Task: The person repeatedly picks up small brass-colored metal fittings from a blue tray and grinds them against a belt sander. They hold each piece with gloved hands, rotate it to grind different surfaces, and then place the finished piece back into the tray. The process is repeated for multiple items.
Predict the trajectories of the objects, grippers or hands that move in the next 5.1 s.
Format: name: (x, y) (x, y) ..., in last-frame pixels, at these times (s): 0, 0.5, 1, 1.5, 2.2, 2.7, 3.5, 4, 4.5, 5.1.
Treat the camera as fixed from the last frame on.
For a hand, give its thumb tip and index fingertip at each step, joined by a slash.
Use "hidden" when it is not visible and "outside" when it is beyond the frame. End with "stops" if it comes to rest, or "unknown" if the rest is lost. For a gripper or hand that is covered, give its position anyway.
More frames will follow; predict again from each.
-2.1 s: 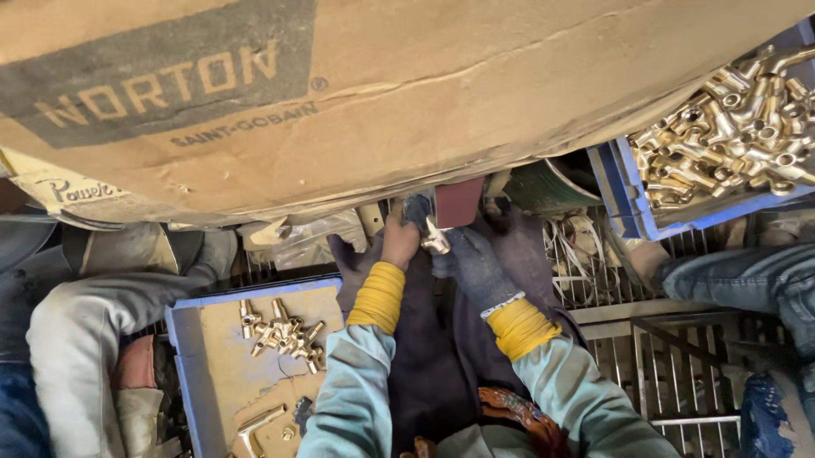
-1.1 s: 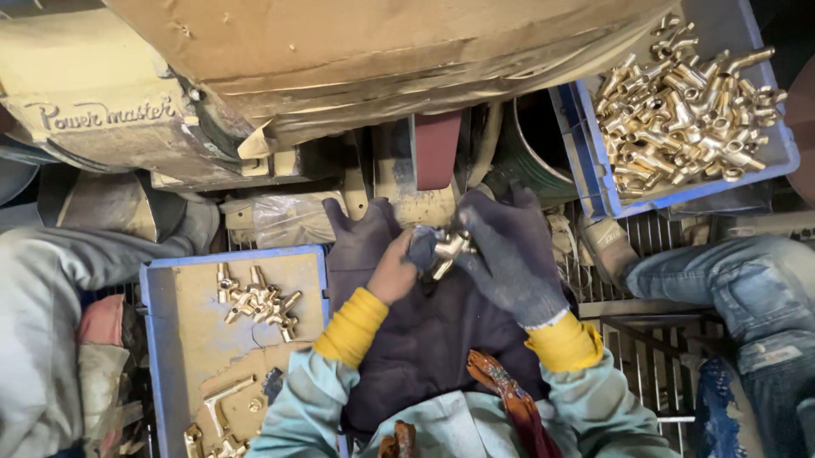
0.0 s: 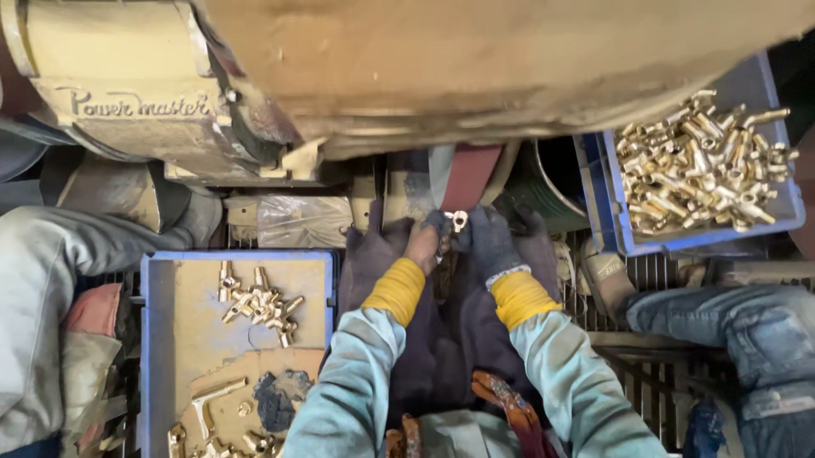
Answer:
brass cross-shaped fitting: (456, 220) (480, 284) (463, 217) (453, 221) (445, 235) (438, 221) (435, 223) (447, 219) (477, 288) (467, 219)
left hand: (442, 212)/(446, 216) (443, 291)/(445, 278) (429, 211)/(435, 217) (427, 208)/(432, 218) (415, 239)/(411, 226) (410, 222)/(405, 212) (408, 231)/(406, 218) (419, 214)/(420, 216) (437, 277)/(442, 269) (440, 229)/(445, 218)
right hand: (460, 221)/(466, 207) (496, 291)/(515, 263) (479, 223)/(480, 209) (474, 215)/(469, 214) (465, 245)/(451, 234) (457, 219)/(443, 224) (452, 229)/(437, 223) (496, 213)/(488, 203) (484, 313)/(478, 278) (483, 226)/(478, 211)

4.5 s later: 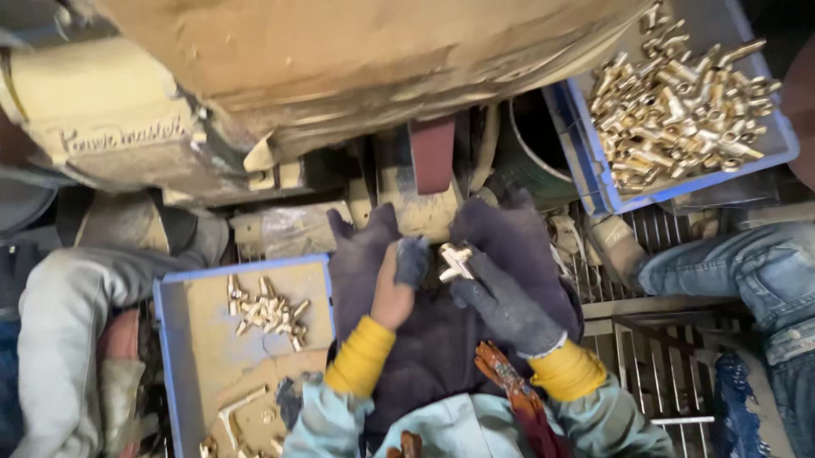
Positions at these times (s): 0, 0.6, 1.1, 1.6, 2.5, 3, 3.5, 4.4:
brass cross-shaped fitting: (456, 262) (448, 200) (440, 205) (432, 213) (427, 200) (433, 200) (420, 205) (421, 198)
left hand: (419, 257)/(424, 249) (427, 215)/(430, 204) (430, 213)/(434, 210) (413, 208)/(422, 215) (407, 221)/(402, 193) (415, 209)/(420, 200) (397, 223)/(399, 196) (395, 219)/(394, 191)
right hand: (464, 285)/(457, 253) (460, 204)/(455, 190) (449, 197)/(451, 186) (447, 211)/(443, 208) (451, 184)/(438, 193) (439, 199)/(431, 204) (442, 196)/(434, 200) (448, 190)/(435, 191)

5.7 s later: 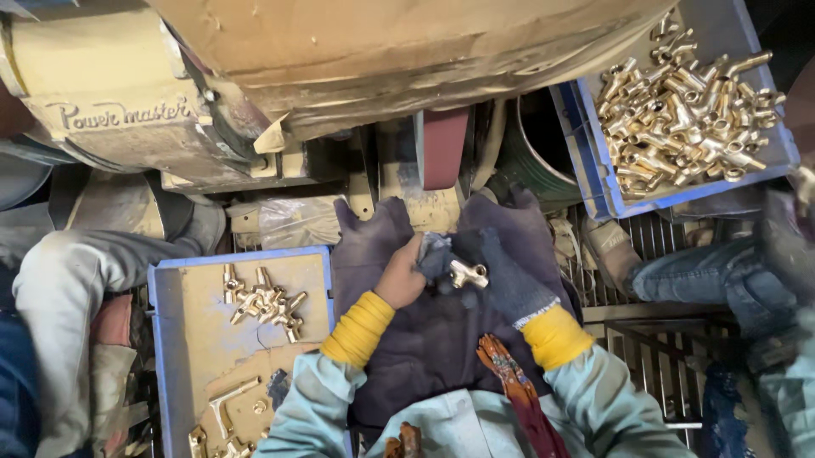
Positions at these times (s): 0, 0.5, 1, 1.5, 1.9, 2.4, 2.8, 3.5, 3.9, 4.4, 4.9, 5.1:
brass cross-shaped fitting: (467, 274) (444, 202) (443, 200) (451, 196) (462, 263) (463, 226) (447, 195) (441, 191) (424, 247) (287, 275) (324, 282) (324, 282)
left hand: (437, 259)/(440, 233) (409, 210)/(415, 200) (416, 206)/(418, 201) (423, 200)/(431, 207) (432, 262)/(430, 238) (423, 236)/(430, 213) (424, 205)/(429, 197) (425, 194)/(429, 192) (397, 254)/(395, 234) (283, 288)/(267, 289) (240, 428)/(219, 442) (239, 425)/(229, 425)
right hand: (484, 236)/(446, 251) (457, 207)/(461, 190) (456, 183)/(451, 181) (470, 180)/(458, 192) (478, 238)/(456, 231) (473, 232)/(474, 204) (460, 189)/(457, 173) (459, 173)/(449, 185) (441, 254)/(434, 238) (446, 234)/(442, 215) (445, 224)/(443, 208) (452, 229)/(450, 214)

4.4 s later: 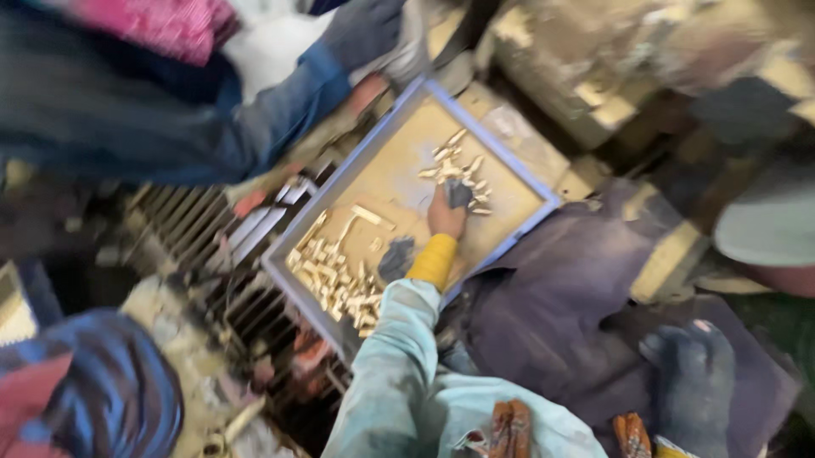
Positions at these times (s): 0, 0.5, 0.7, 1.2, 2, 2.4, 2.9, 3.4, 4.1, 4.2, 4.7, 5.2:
brass cross-shaped fitting: (476, 197) (491, 235) stops
brass cross-shaped fitting: hidden hidden (323, 239) (419, 224) (707, 434) (716, 354) (705, 312) (690, 308) (736, 421) (732, 401) (708, 331) (685, 321)
left hand: (461, 201)/(448, 187) (328, 246)/(308, 237) (326, 242)/(320, 234) (413, 242)/(404, 226) (698, 402)/(711, 390) (712, 332)/(728, 313) (679, 275)/(696, 266) (700, 276)/(687, 291) (673, 364)/(701, 354) (675, 357)/(702, 351) (673, 306)/(676, 305) (665, 300)/(666, 300)
right hand: (685, 345)/(694, 326) (681, 331)/(689, 317) (683, 342)/(691, 328) (623, 359)/(635, 337) (693, 452)/outside (729, 372)/(733, 346) (782, 361)/(812, 352) (731, 333)/(701, 322) outside (779, 443)/outside (755, 343)/(778, 327) (741, 332)/(735, 322)

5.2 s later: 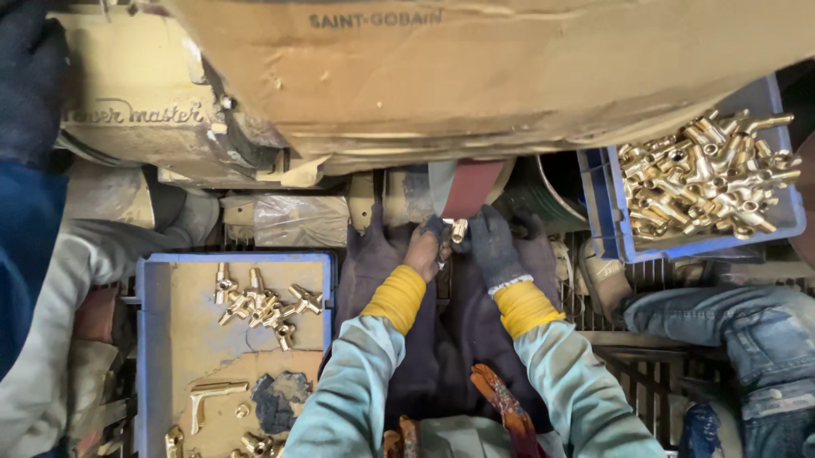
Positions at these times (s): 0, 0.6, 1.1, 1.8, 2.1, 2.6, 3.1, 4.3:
brass cross-shaped fitting: (456, 229) (481, 295) (472, 225) (457, 228) (463, 261) (446, 227) stops
left hand: (440, 223)/(443, 221) (451, 307)/(450, 295) (435, 223)/(441, 225) (428, 213)/(433, 221) (426, 251)/(431, 246) (417, 233)/(415, 218) stops
right hand: (475, 213)/(473, 205) (492, 315)/(513, 285) (488, 236)/(488, 211) (478, 222)/(470, 225) (480, 271)/(472, 257) (467, 233)/(453, 228) (466, 224)/(453, 230) (500, 224)/(516, 204)

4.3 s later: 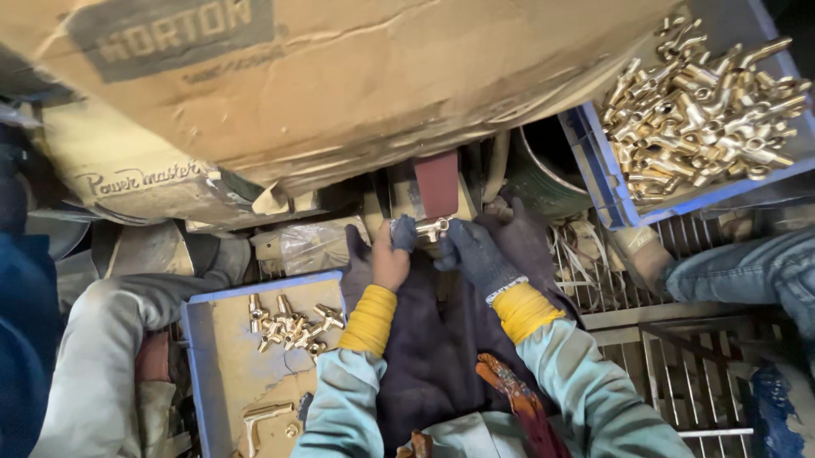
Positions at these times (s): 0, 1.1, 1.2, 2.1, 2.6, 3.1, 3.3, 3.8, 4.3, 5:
brass cross-shaped fitting: (433, 228) (457, 229) (455, 228) (448, 239) (448, 263) (436, 230) (435, 230) (444, 235) (431, 230) (433, 238)
left hand: (403, 238)/(400, 221) (439, 230)/(441, 231) (439, 227)/(442, 227) (430, 231)/(437, 238) (424, 276)/(422, 258) (416, 247)/(411, 219) (416, 250)/(406, 221) (425, 256)/(426, 231) (411, 250)/(410, 223) (417, 256)/(410, 236)
right hand: (477, 215)/(492, 193) (470, 236)/(462, 223) (467, 230)/(459, 221) (465, 232)/(455, 232) (468, 265)/(451, 254) (461, 221)/(451, 230) (448, 222)/(443, 233) (444, 238)/(444, 229) (453, 218)/(447, 227) (463, 246)/(452, 237)

